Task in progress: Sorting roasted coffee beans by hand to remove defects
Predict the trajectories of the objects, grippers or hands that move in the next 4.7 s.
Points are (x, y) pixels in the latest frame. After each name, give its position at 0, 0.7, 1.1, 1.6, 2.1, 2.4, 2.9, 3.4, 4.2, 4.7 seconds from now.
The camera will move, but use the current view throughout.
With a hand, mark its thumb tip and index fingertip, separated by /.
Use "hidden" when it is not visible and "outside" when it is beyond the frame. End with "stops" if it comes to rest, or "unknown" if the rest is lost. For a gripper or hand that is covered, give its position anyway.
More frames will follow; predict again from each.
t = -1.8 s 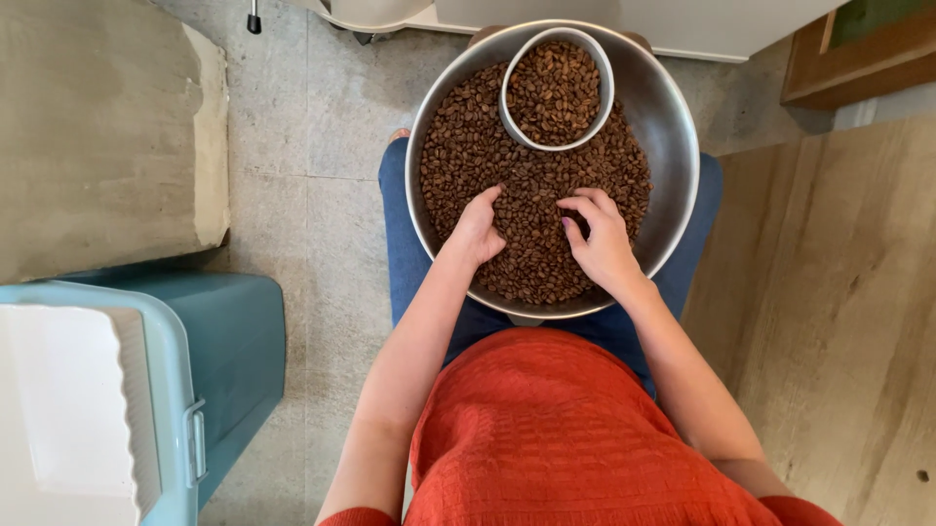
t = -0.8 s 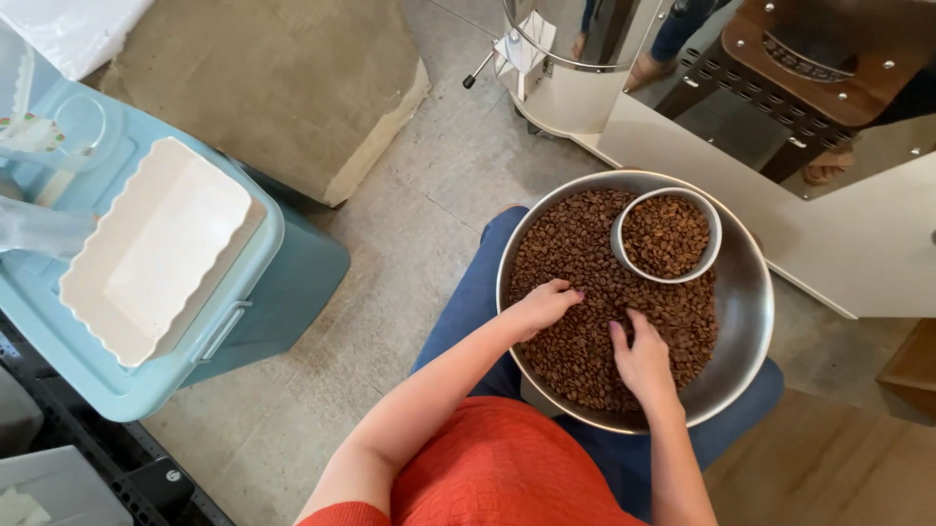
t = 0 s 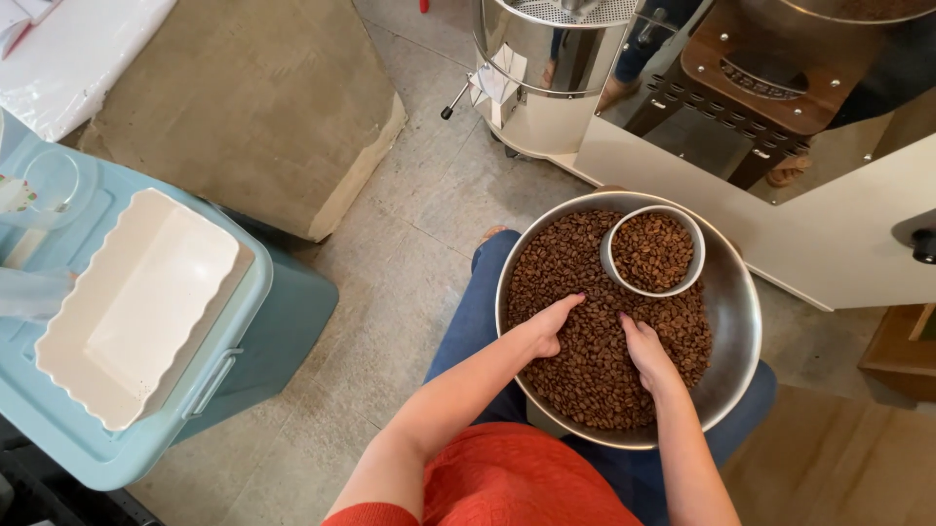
roasted coffee bean: hidden hidden hidden hidden hidden hidden (619, 354) (706, 259) hidden hidden
roasted coffee bean: hidden hidden hidden hidden hidden hidden hidden hidden (630, 324) (703, 268)
left hand: (602, 287)/(584, 311) (583, 308)/(594, 325) (587, 311)/(599, 327) (585, 307)/(595, 320) (588, 308)/(599, 319) (587, 309)/(599, 319) (586, 308)/(597, 318) (577, 308)/(594, 318) stops
right hand: (608, 304)/(628, 321) (623, 328)/(623, 324) (634, 322)/(637, 328) (636, 335)/(634, 331) (604, 357)/(603, 341) (604, 354)/(603, 342) (622, 354)/(624, 355) (706, 270)/(709, 250) (635, 325)/(632, 323) (705, 276)/(705, 258)

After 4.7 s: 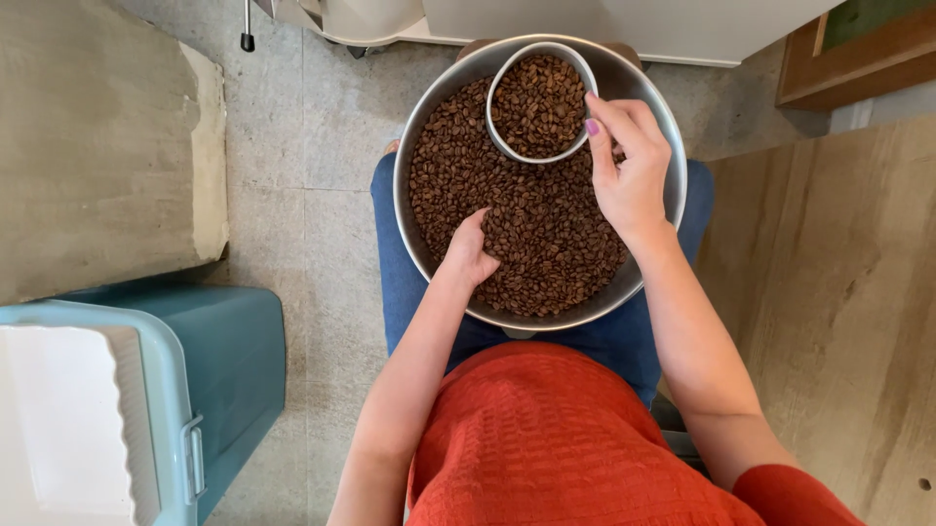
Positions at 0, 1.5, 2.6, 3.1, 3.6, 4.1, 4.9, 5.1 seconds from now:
left hand: (494, 210)/(512, 209) (476, 186)/(500, 200) (485, 189)/(506, 196) (488, 187)/(504, 196) (487, 188)/(507, 194) (505, 181)/(501, 185) (480, 204)/(476, 184) (490, 183)/(467, 181)
right hand: (591, 120)/(585, 97) (545, 182)/(535, 185) (547, 192)/(530, 193) (548, 194)/(530, 197) (543, 194)/(525, 198) (536, 196)/(516, 198) (585, 180)/(575, 170) (578, 171)/(575, 169)

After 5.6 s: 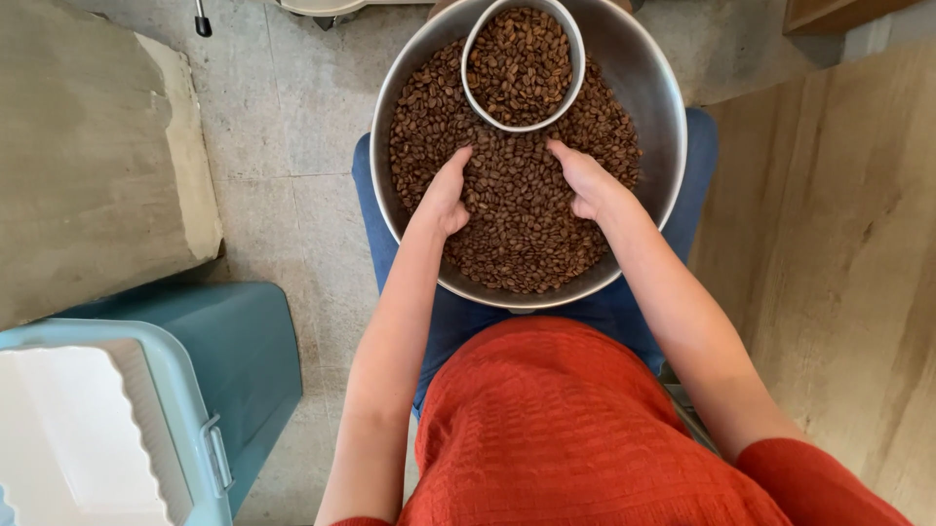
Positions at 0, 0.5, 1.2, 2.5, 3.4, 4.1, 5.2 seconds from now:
left hand: (487, 126)/(476, 148) (471, 145)/(480, 165) (477, 154)/(495, 165) (472, 153)/(491, 160) (468, 155)/(487, 157) (456, 173)/(464, 166) (455, 190)/(466, 173)
right hand: (538, 135)/(547, 146) (533, 173)/(541, 142) (489, 207)/(489, 206) (472, 199)/(462, 192) (512, 61)/(505, 30) (569, 193)/(551, 182) (546, 175)/(537, 173)

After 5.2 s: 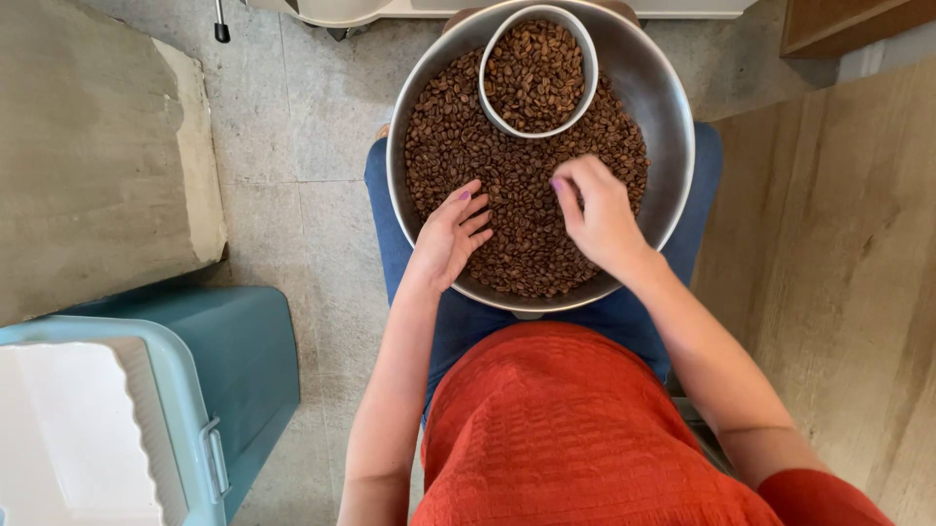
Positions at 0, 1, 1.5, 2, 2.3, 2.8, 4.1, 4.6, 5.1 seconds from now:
few roasted coffee beans: hidden hidden hidden hidden hidden hidden (560, 209) (549, 196) (540, 199)
left hand: (468, 194)/(478, 180) (501, 225)/(503, 203) (496, 229)/(505, 200) (497, 177)/(477, 178) (506, 144)/(492, 165) (491, 153)/(492, 175) (485, 165)/(495, 182) stops
right hand: (559, 182)/(550, 180) (551, 217)/(540, 188) (569, 216)/(545, 193) (554, 170)/(572, 166) (527, 163)/(549, 164) (552, 190)/(567, 170) (563, 208)/(563, 209) (560, 202)/(547, 197) (548, 203)/(539, 198)

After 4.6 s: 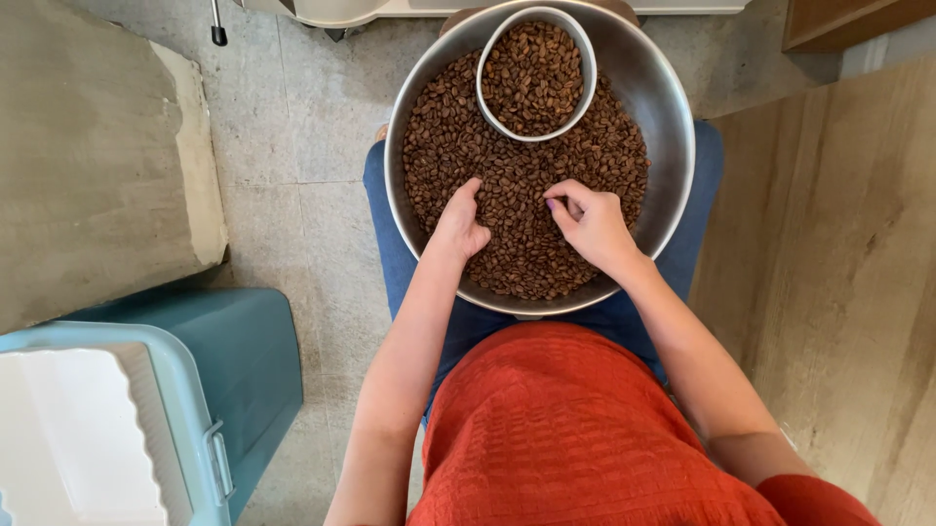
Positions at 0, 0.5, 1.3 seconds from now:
right hand: (558, 204)/(546, 199) (546, 205)/(538, 200) (524, 105)/(520, 59)

